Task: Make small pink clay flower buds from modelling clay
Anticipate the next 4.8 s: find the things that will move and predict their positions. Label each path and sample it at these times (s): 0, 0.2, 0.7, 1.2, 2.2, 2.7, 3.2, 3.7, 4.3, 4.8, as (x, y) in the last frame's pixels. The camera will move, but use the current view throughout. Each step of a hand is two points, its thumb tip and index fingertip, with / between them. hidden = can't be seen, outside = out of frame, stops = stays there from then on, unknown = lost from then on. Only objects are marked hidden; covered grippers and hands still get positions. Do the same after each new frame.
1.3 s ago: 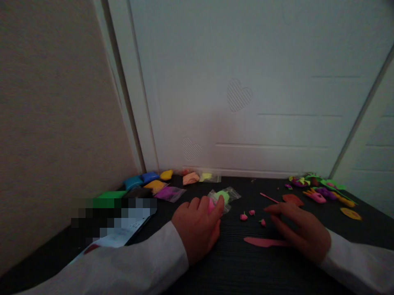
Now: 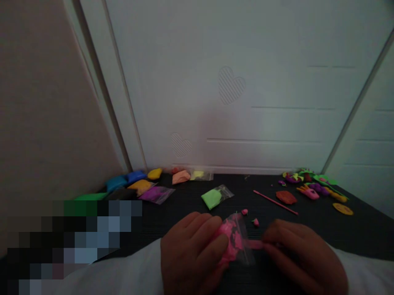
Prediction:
bag of pink clay: (230, 239) (237, 248) (245, 264) (244, 266) (230, 250) (230, 252) (235, 256) (233, 251) (236, 262) (236, 273)
left hand: (223, 256)/(230, 242) (228, 267)/(235, 254) (236, 276)/(239, 273) outside/(252, 291) (231, 278)/outside (228, 276)/outside (233, 285)/(240, 242) (226, 272)/(236, 237) (226, 283)/(238, 253) outside/(231, 271)
right hand: (270, 247)/(264, 250) (264, 268)/(258, 271) (260, 280)/(265, 288) outside (242, 294)/outside (249, 273)/(252, 289) (251, 259)/(262, 274) (249, 250)/(242, 251) (247, 255)/(236, 247) (253, 266)/(232, 253)

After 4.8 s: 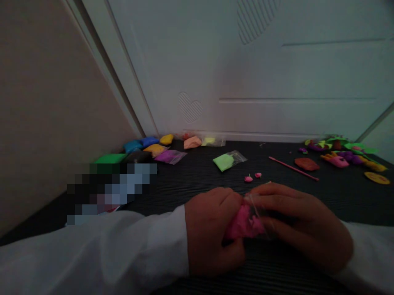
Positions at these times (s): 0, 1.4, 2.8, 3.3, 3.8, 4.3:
bag of pink clay: (246, 221) (242, 232) (240, 212) (240, 212) (239, 215) (241, 222)
small piece of pink clay: hidden hidden (325, 191) (277, 232) hidden hidden
left hand: (235, 236)/(241, 219) (245, 246)/(237, 227) (235, 223)/(231, 215) (231, 222)/(229, 214) (233, 226)/(230, 214) (239, 236)/(230, 221)
right hand: (263, 217)/(243, 205) (250, 225)/(242, 222) (318, 173)/(305, 161) (283, 237)/(273, 236) (286, 228)/(267, 245) (268, 236)/(259, 240)

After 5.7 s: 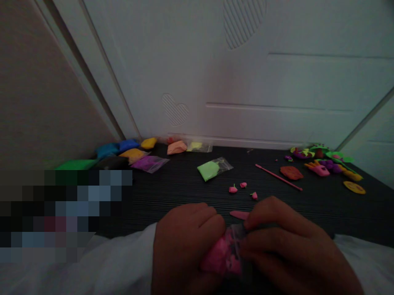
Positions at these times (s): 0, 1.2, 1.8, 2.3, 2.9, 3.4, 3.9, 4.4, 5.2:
bag of pink clay: (224, 254) (182, 174) (170, 174) stops
pink plastic knife: (241, 216) (241, 216) (241, 216) (244, 220) (278, 215) (290, 218) (308, 221) stops
small piece of pink clay: hidden hidden (245, 256) (230, 246) (233, 253) (236, 260) (234, 250) (235, 254) (237, 259)
left hand: (219, 260)/(218, 249) (177, 177)/(186, 158) (254, 260)/(263, 288) (240, 250)/(251, 243) (240, 251)/(250, 249) (251, 280)/(243, 279) (247, 260)/(247, 241) (246, 250)/(249, 269) (242, 246)/(245, 268)
right hand: (251, 249)/(243, 249) (245, 260)/(238, 260) (250, 264)/(242, 257) (272, 253)/(245, 243) (282, 233)/(277, 234) (278, 224)/(266, 216) (252, 276)/(242, 274) (254, 288)/(247, 273) (257, 280)/(248, 271)

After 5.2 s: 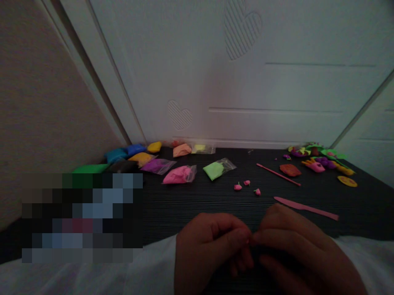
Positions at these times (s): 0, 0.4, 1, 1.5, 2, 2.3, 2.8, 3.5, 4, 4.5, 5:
small piece of pink clay: (248, 241) (247, 239) (245, 236) (249, 240) (256, 250) (254, 243) (248, 241) hidden hidden (233, 239) (231, 238)
left hand: (251, 230)/(255, 248) (260, 257)/(249, 249) (250, 237)/(252, 212) (242, 236)/(242, 203) (243, 237)/(246, 210) (245, 238)/(249, 211) (249, 238)/(249, 211) (255, 253)/(250, 224) (243, 252)/(246, 220) (218, 212)/(226, 211) (219, 213)/(226, 213)
right hand: (266, 255)/(258, 247) (266, 252)/(258, 246) (254, 247)/(238, 230) (253, 244)/(251, 240) (258, 253)/(251, 246) (258, 246)/(247, 244) (253, 244)/(242, 245) (258, 247)/(244, 234) (259, 242)/(242, 237) (252, 276)/(226, 240) (246, 287)/(225, 236)

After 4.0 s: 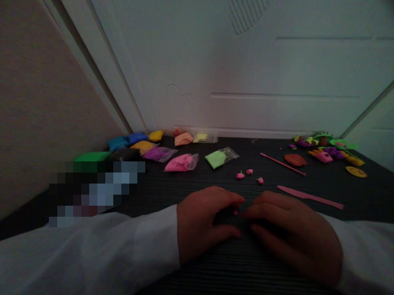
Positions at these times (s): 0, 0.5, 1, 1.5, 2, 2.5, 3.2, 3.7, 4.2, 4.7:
small piece of pink clay: hidden (233, 224) (230, 224) (229, 224) (229, 218) (229, 216) (229, 220) hidden hidden hidden
left hand: (242, 236)/(247, 207) (218, 198)/(226, 197) (219, 199)/(227, 200) (219, 200)/(227, 202) stops
right hand: (259, 228)/(242, 223) (251, 259)/(226, 225) (244, 268)/(225, 221) (245, 271)/(225, 220) (245, 267)/(224, 216) (243, 262)/(226, 215) (245, 270)/(224, 223) (246, 268)/(228, 227) (245, 256)/(227, 226) (249, 280)/(229, 223)

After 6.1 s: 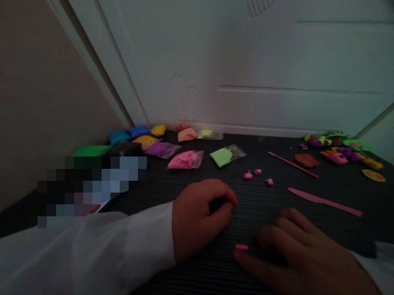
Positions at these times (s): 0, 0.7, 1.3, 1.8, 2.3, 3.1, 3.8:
small piece of pink clay: (241, 247) (242, 223) (242, 223) (242, 224) (239, 229) (241, 222) (244, 225)
left hand: (229, 206)/(236, 208) (228, 207)/(236, 209) (228, 206)/(236, 208) (228, 205)/(236, 208) (229, 206)/(236, 208) (234, 218)/(241, 220) (234, 217)/(240, 214)
right hand: (255, 275)/(236, 246) (257, 291)/(238, 224) (256, 294)/(236, 232) outside/(238, 228) outside/(237, 227) (268, 231)/(247, 209) (259, 275)/(238, 212)

